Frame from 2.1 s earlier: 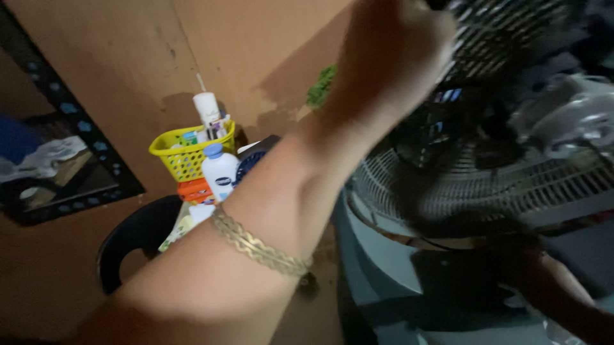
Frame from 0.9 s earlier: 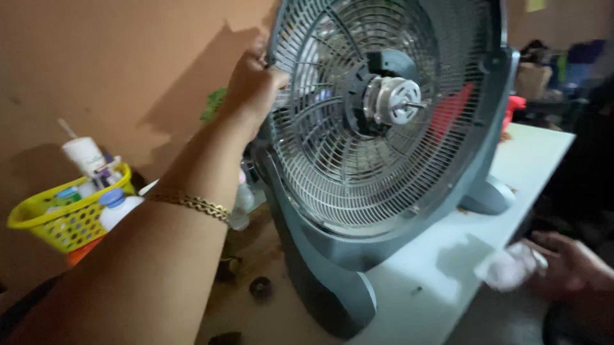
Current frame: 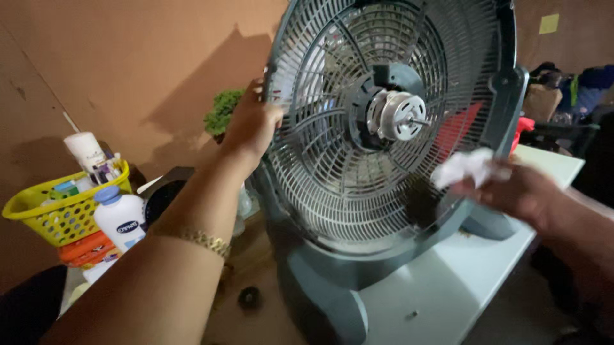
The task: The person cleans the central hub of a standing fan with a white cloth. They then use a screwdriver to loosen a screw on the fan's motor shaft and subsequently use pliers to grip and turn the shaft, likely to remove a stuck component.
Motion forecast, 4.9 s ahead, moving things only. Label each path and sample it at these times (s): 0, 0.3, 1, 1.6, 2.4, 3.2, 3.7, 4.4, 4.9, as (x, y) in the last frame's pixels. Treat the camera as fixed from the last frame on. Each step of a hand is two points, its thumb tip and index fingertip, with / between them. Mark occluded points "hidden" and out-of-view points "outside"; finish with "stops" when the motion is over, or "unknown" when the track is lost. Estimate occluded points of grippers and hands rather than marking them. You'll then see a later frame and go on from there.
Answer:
gray-green electric fan: (384, 144) (397, 141) (396, 138) (388, 137) (386, 146) (375, 164) (330, 160) (322, 170) (290, 165)
white cleaning cloth: (463, 169) (451, 43) (448, 70) (464, 130) (429, 236) (357, 180) hidden hidden (296, 216)
dirty crumpled gray rag: (228, 341) (228, 341) (228, 341) (228, 341) (228, 341) (228, 341) (256, 297) (268, 309) (268, 309)
small round black knob: (249, 298) (249, 298) (249, 298) (249, 298) (249, 298) (249, 298) (249, 298) (304, 233) (284, 219)
left hand: (277, 112)/(283, 91) (283, 118)/(292, 74) (274, 118)/(283, 82) (285, 130)/(275, 86) (285, 146)/(278, 112) (265, 254)/(271, 251) (267, 311)/(272, 283) (303, 249)/(313, 238) (318, 237)/(334, 222)
right hand: (496, 157)/(474, 160) (450, 58)/(451, 49) (453, 67)/(455, 65) (480, 114)/(471, 117) (443, 224)/(431, 222) (337, 171)/(352, 163) (301, 170)/(320, 152) (292, 202)/(313, 180) (257, 221)/(277, 200)

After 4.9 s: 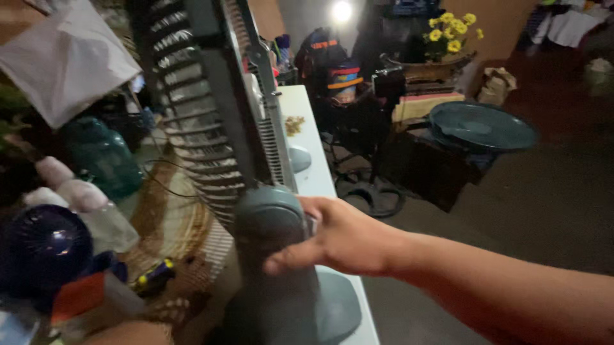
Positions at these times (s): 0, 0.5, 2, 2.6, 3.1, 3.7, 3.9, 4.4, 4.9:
gray-green electric fan: (254, 172) (271, 154) (347, 99) (354, 87) (347, 90) (342, 94) (342, 98) (345, 97) (339, 102)
white cleaning cloth: (313, 225) (338, 221) (307, 153) (283, 82) (263, 82) (301, 53) (313, 99) (296, 111) (277, 111)
left hand: (253, 248)/(253, 222) (124, 50)/(136, 45) (266, 74)/outside (278, 68)/outside (272, 79)/outside (259, 63)/outside (249, 61)/outside (259, 69)/outside (253, 80)/outside
right hand: (274, 269)/(254, 229) (310, 263)/(284, 226) (325, 136)/(307, 142) (293, 66)/(278, 65) (275, 64)/(268, 64) (309, 61)/(309, 54) (316, 99)/(309, 98) (293, 89)/(291, 89) (276, 91)/(280, 99)

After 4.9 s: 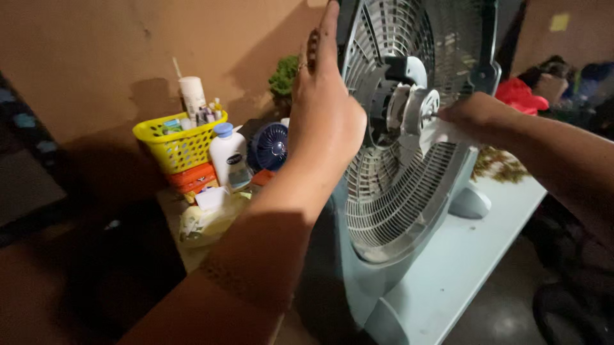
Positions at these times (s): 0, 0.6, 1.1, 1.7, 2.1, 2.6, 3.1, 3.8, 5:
gray-green electric fan: (403, 139) (445, 129) (444, 128) (410, 137) (414, 125) (408, 124) (414, 119) (410, 130) (415, 128)
white cleaning cloth: (436, 134) (442, 142) (435, 140) (459, 158) (465, 133) (456, 131) (454, 149) (461, 112) (459, 148)
left hand: (333, 94)/(325, 4) (359, 90)/(358, 6) (355, 89)/(349, 6) (470, 84)/(487, 54) (453, 113)/(455, 103) (443, 117)/(451, 103) (447, 101)/(447, 90) (416, 124)/(403, 119) (424, 127)/(416, 134)
right hand: (445, 115)/(450, 124) (442, 113)/(432, 126) (440, 112)/(433, 122) (453, 138)/(451, 126) (460, 126)/(455, 112) (450, 127)/(452, 115) (453, 139)/(455, 120) (459, 100)/(449, 106) (459, 121)/(450, 129)

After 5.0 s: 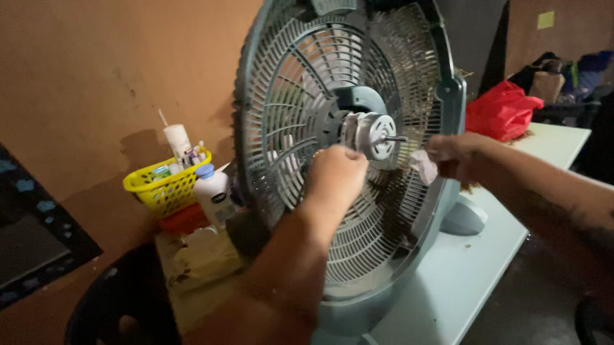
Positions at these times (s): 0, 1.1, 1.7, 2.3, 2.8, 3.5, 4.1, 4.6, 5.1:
gray-green electric fan: (355, 158) (332, 164) (328, 161) (339, 165) (349, 168) (355, 158) (347, 212) stops
white cleaning cloth: (424, 166) (377, 183) (388, 182) (393, 173) (376, 126) (360, 165) (370, 167) (77, 218) (159, 271)
left hand: (362, 157)/(359, 163) (351, 150)/(350, 140) (347, 153)/(347, 142) (344, 181)/(329, 166) (344, 175)/(310, 149) (332, 163)/(307, 139) (368, 211)/(358, 204) (47, 247)/(65, 172) (141, 283)/(151, 278)
right hand: (418, 140)/(413, 148) (384, 161)/(384, 165) (389, 170)/(388, 168) (398, 161)/(399, 155) (380, 136)/(383, 131) (363, 182)/(356, 177) (380, 178)/(379, 162) (96, 201)/(84, 192) (102, 252)/(109, 248)

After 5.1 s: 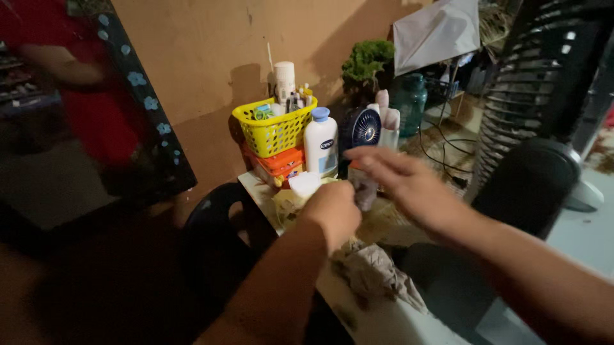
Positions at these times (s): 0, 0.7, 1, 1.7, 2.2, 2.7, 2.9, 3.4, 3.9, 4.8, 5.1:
gray-green electric fan: (547, 144) (547, 144) (547, 144) (547, 144) (547, 144) (547, 144) (547, 144) (547, 144) (549, 104) (569, 100) (568, 101)
white cleaning cloth: (365, 195) (349, 151) (356, 144) (377, 126) (439, 63) outside outside outside hidden hidden hidden
stubby blue and yellow screwdriver: (395, 184) (395, 184) (399, 182) (410, 176) (547, 236) outside outside outside outside outside outside
left hand: (349, 203)/(349, 201) (358, 156)/(351, 157) (356, 150)/(353, 156) (379, 107)/(381, 114) (434, 22)/outside outside outside outside/(612, 107) (601, 100)/(594, 100) outside outside
right hand: (369, 164)/(352, 162) (401, 165)/(400, 167) (407, 164)/(407, 168) (404, 162)/(399, 173) (589, 210)/(542, 225) outside outside outside outside outside outside

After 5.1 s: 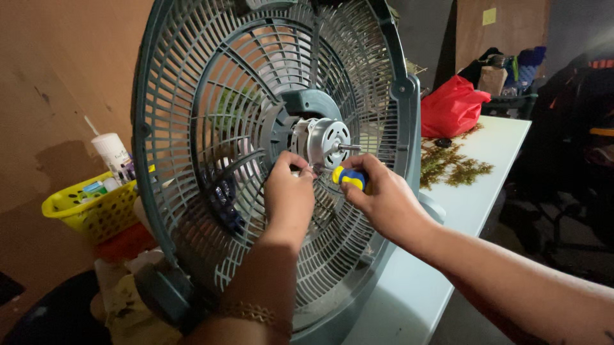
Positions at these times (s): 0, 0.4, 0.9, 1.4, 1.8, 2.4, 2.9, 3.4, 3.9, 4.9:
left hand: (308, 170)/(305, 168) (308, 169)/(305, 168) (309, 170)/(304, 169) (310, 172)/(305, 168) (310, 168)/(303, 168) (308, 167)/(302, 167) (309, 170)/(304, 170) (316, 163)/(304, 169) (312, 167)/(302, 170) (315, 168)/(321, 175)
right hand: (345, 187)/(350, 167) (345, 190)/(350, 168) (345, 190)/(349, 167) (341, 190)/(352, 172) (335, 188)/(348, 171) (350, 164)/(351, 175) (344, 184)/(353, 166) (350, 159)/(350, 159) (347, 171)/(344, 178) (348, 195)/(339, 175)

